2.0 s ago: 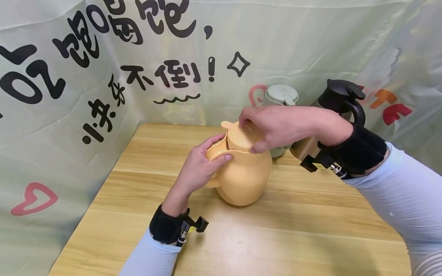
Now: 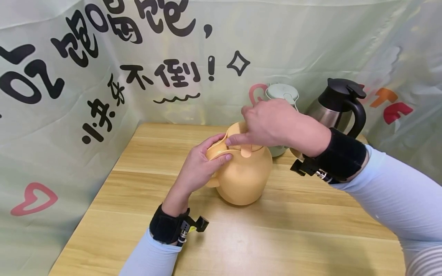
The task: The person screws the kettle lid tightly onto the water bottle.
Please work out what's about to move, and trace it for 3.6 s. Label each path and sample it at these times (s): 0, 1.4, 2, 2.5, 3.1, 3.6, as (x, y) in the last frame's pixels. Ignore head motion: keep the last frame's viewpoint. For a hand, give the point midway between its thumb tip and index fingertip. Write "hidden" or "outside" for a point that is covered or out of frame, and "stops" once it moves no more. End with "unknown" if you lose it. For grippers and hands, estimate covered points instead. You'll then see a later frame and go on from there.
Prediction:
orange thermos jug: (243, 173) (242, 173) (244, 173) (214, 153) (221, 133) (224, 129)
orange thermos lid: (244, 136) (243, 136) (243, 134) (210, 116) (215, 96) (219, 92)
left hand: (233, 145) (230, 146) (229, 155) (202, 137) (216, 117) (221, 112)
right hand: (245, 133) (243, 136) (250, 131) (276, 140) (267, 163) (269, 168)

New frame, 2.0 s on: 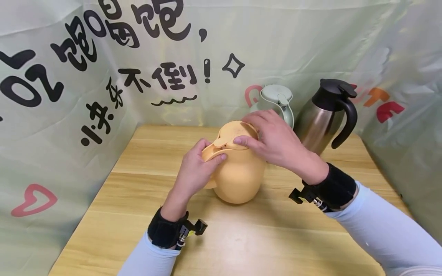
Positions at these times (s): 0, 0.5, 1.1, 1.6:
orange thermos jug: (238, 172) (210, 153) (216, 133) (220, 130)
orange thermos lid: (237, 134) (205, 117) (210, 98) (214, 94)
left hand: (224, 155) (198, 138) (211, 118) (216, 113)
right hand: (244, 131) (270, 140) (262, 162) (264, 167)

